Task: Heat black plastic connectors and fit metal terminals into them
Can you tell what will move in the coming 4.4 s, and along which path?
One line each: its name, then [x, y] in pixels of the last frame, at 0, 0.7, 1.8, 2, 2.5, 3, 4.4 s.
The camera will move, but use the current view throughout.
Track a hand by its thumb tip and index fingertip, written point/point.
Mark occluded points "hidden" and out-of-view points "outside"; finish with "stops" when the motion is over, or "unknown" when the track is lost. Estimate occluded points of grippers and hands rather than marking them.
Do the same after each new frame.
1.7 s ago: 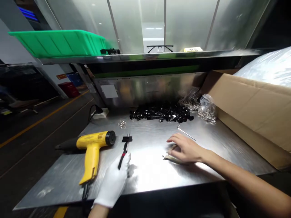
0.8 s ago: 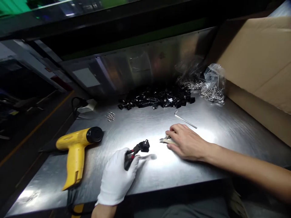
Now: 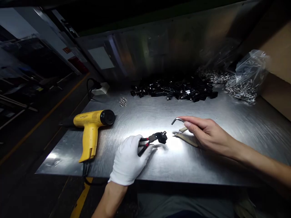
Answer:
red and black handled pliers: [147, 142] [148, 142] [164, 126] [167, 124] [171, 122] [174, 121] [152, 138]
black plastic connector: [162, 137] [163, 138] [173, 119] [174, 117] [176, 113] [177, 110] [163, 133]
metal hex key: [181, 120] [175, 128] [191, 112] [194, 110] [197, 107] [197, 105] [183, 130]
left hand: [153, 145]/[145, 144] [155, 146]/[145, 144] [166, 128]/[163, 133] [169, 126]/[167, 133] [172, 125]/[174, 134] [176, 122]/[177, 131] [154, 141]/[151, 147]
right hand: [187, 123]/[178, 118] [180, 132]/[171, 127] [198, 118]/[187, 111] [200, 116]/[190, 108] [202, 116]/[194, 105] [201, 115]/[194, 104] [188, 141]/[177, 126]

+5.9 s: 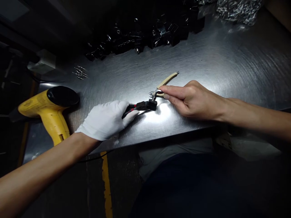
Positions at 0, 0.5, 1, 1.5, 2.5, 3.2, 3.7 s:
red and black handled pliers: [135, 107] [136, 108] [130, 109] [125, 107] [121, 106] [122, 106] [186, 130]
black plastic connector: [152, 105] [154, 107] [147, 108] [142, 106] [138, 101] [139, 101] [210, 122]
metal hex key: [161, 93] [160, 97] [157, 92] [153, 90] [152, 96] [153, 91] outside
small metal terminal: [153, 100] [156, 102] [149, 101] [144, 98] [141, 95] [140, 84] outside
left hand: [138, 112]/[125, 112] [141, 115]/[128, 110] [134, 113]/[124, 112] [130, 111]/[123, 112] [126, 110]/[121, 112] [126, 109]/[122, 111] [191, 139]/[185, 140]
right hand: [169, 96]/[157, 95] [168, 103]/[163, 107] [162, 98]/[150, 97] [157, 93]/[145, 94] [152, 94]/[143, 98] [157, 88]/[150, 95] outside

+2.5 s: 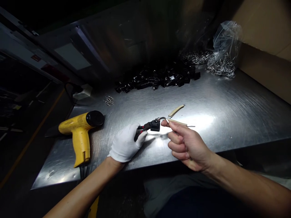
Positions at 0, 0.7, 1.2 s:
red and black handled pliers: [141, 128] [142, 128] [197, 153]
black plastic connector: [155, 125] [155, 125] [217, 147]
metal hex key: [170, 123] [171, 120] [286, 109]
small metal terminal: [157, 120] [163, 114] [269, 98]
left hand: [146, 132]/[140, 133] [146, 131]/[140, 132] [203, 162]/[197, 163]
right hand: [171, 122]/[163, 124] [175, 118]/[169, 122] [288, 109]/[280, 117]

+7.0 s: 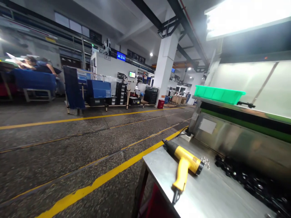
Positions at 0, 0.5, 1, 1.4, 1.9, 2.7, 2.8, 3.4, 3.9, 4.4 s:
red and black handled pliers: hidden [249, 217] outside outside outside outside outside outside outside outside
small metal terminal: hidden [254, 202] outside outside outside outside outside outside outside outside

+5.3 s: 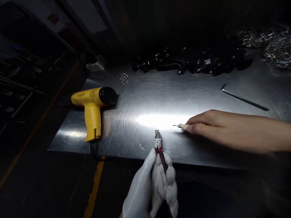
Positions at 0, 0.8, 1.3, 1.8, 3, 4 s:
red and black handled pliers: [160, 151] [159, 158] stops
small metal terminal: [157, 131] [155, 139] stops
left hand: [156, 151]/[173, 165] [157, 157]/[172, 174] [158, 158]/[175, 174] [157, 159]/[175, 175] [155, 158]/[174, 177] [157, 156]/[171, 173]

